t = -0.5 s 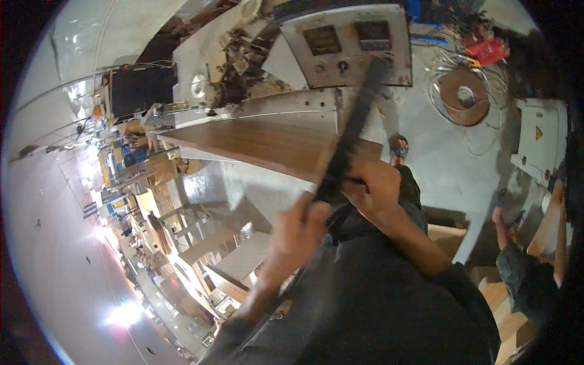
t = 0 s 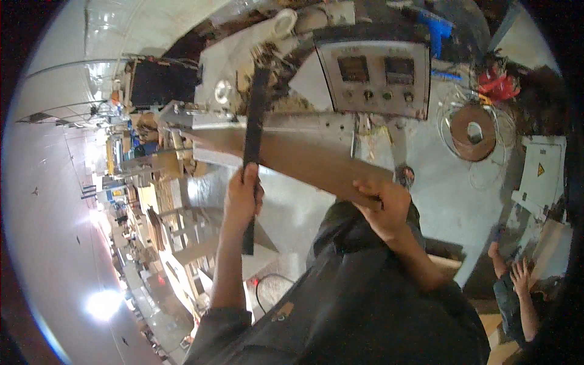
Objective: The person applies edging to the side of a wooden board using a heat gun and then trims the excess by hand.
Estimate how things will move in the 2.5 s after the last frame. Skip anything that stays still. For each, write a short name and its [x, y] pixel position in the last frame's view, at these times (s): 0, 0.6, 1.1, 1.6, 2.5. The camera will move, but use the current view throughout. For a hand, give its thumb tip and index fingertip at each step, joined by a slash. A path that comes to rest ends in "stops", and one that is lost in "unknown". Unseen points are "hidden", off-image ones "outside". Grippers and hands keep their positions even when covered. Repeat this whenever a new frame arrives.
long wooden board: [294, 158] [285, 153] [281, 148] [282, 148] [284, 143]
flat black metal blade: [253, 153] [239, 148] [364, 168] [351, 165] [250, 165]
left hand: [257, 164]/[258, 186] [244, 157]/[248, 175] [336, 206]/[327, 206] [325, 202]/[318, 202] [249, 163]/[251, 167]
right hand: [355, 198]/[364, 190] [357, 193]/[367, 186] [362, 193]/[372, 187] [363, 192]/[372, 184] [391, 191]/[405, 186]

